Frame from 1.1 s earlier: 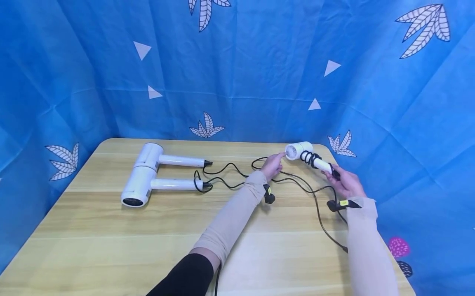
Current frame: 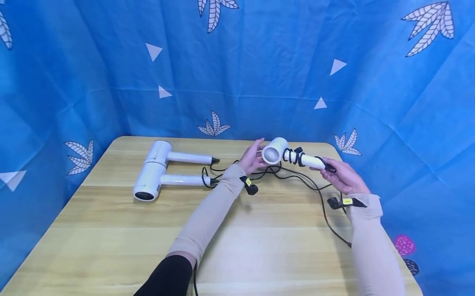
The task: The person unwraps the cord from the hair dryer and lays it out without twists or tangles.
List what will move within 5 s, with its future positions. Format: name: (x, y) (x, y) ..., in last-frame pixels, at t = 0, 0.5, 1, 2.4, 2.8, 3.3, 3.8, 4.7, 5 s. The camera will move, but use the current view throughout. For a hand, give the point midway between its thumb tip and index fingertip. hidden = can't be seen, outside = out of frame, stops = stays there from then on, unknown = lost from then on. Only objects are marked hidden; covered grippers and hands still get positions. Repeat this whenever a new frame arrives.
white hair dryer with black cord: (282, 153) (258, 157) (238, 161) (220, 168) (219, 166) (218, 166) (218, 165) (220, 168) (220, 169)
left hand: (263, 143) (245, 147) (225, 152) (206, 160) stops
right hand: (319, 159) (297, 161) (276, 162) (255, 165) (256, 159) (256, 162) (244, 167) (250, 170) (255, 171)

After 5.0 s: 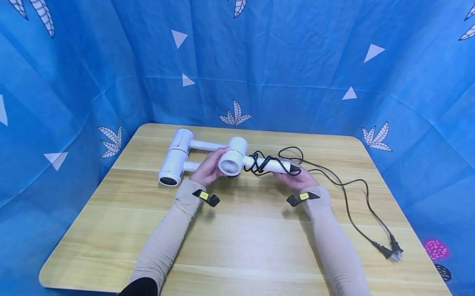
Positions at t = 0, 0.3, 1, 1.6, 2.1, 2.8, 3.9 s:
white hair dryer with black cord: (242, 160) (241, 160) (241, 160) (239, 159) (237, 156) (233, 153) (232, 151)
left hand: (227, 150) (227, 150) (227, 151) (226, 151) (222, 148) (218, 145) (215, 143)
right hand: (277, 163) (277, 163) (279, 152) (282, 148) (282, 144) (277, 154) (270, 179)

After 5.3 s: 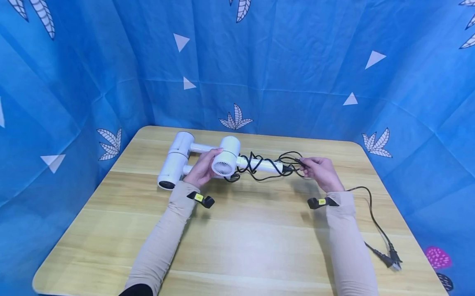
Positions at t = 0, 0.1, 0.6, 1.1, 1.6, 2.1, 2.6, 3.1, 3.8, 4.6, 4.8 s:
right hand: (298, 161) (300, 158) (310, 150) (310, 150) (297, 161) (284, 174) (283, 176) (292, 165) (306, 150) (317, 142) (320, 141)

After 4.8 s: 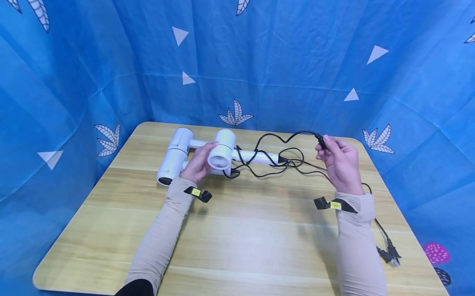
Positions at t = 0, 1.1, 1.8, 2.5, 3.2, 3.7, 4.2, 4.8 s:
white hair dryer with black cord: (231, 153) (227, 151) (225, 149) (224, 147) (223, 147) stops
left hand: (215, 145) (210, 143) (208, 142) (207, 141) (207, 141) (207, 141) (207, 140) (203, 136)
right hand: (321, 137) (327, 145) (323, 158) (315, 171) (309, 171) (310, 167) (317, 158) (326, 157)

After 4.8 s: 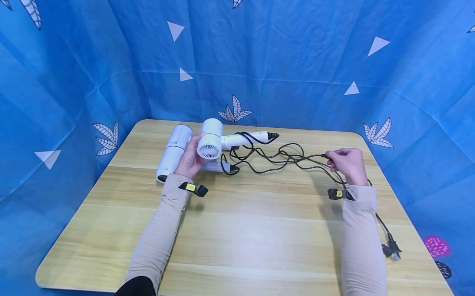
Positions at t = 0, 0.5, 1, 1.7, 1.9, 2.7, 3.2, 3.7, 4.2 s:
right hand: (326, 153) (333, 144) (348, 131) (360, 125) (365, 124) (372, 124) (379, 128) (386, 138) (371, 141)

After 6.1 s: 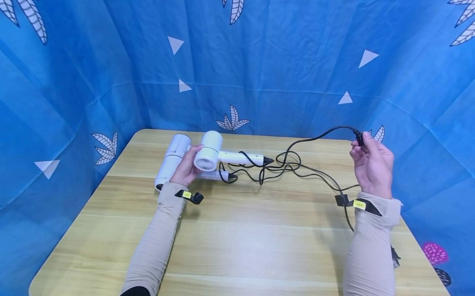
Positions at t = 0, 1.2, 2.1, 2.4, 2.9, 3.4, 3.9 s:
right hand: (360, 134) (396, 130) (414, 134) (424, 137) (447, 137) (460, 148) outside

